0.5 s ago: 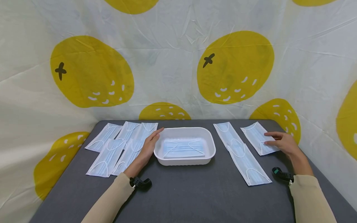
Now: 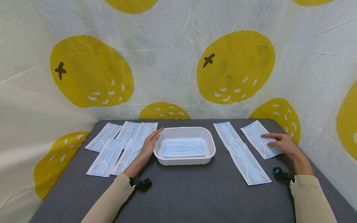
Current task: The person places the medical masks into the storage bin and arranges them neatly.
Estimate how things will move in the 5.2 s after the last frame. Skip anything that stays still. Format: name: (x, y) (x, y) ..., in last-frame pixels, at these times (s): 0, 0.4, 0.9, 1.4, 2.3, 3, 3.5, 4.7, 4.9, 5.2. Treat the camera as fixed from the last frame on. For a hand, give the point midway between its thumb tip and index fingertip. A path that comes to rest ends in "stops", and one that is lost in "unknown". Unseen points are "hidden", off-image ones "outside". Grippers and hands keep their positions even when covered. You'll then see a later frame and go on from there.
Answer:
light blue medical mask: (261, 140) (262, 138) (259, 132) (254, 128) (247, 126) (243, 126) (239, 126) (216, 120) (213, 119) (207, 119)
right hand: (269, 140) (269, 137) (267, 131) (264, 127) (255, 125) (252, 125) (249, 126) (224, 119) (220, 119) (214, 118)

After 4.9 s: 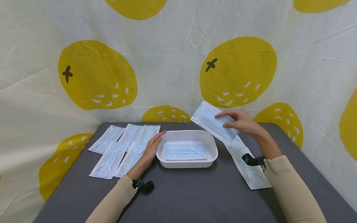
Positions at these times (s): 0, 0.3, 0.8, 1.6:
light blue medical mask: (215, 123) (209, 122) (202, 123) hidden
right hand: (222, 122) (216, 121) (209, 122) unknown

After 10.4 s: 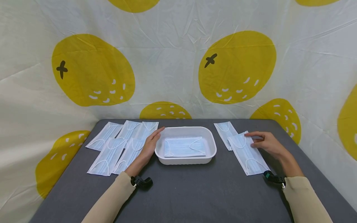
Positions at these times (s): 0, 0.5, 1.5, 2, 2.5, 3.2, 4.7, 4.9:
light blue medical mask: (248, 153) (248, 148) (249, 142) (249, 139) (245, 133) (235, 126) (206, 124) (200, 125)
right hand: (252, 141) (253, 140) (252, 138) (251, 137) (248, 131) (238, 124) (209, 122) (203, 124)

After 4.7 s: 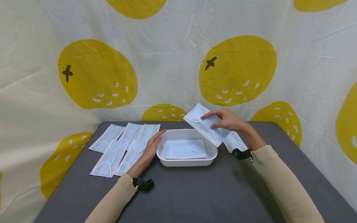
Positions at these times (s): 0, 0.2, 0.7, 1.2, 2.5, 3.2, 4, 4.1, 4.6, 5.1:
light blue medical mask: (206, 125) (200, 127) (192, 133) (188, 142) (186, 147) stops
right hand: (210, 123) (204, 126) (195, 133) (191, 142) (190, 142) (191, 140) (189, 140) (189, 139) (189, 136) (207, 125)

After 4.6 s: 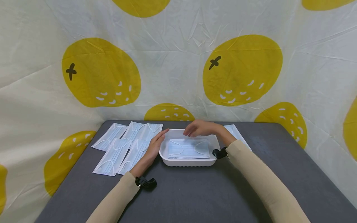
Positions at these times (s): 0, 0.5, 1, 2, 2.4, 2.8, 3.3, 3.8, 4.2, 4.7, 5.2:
right hand: (192, 136) (210, 126) (236, 126) (247, 136) (248, 138) (248, 138) (249, 138) (249, 138) (251, 138) (252, 142) (251, 138)

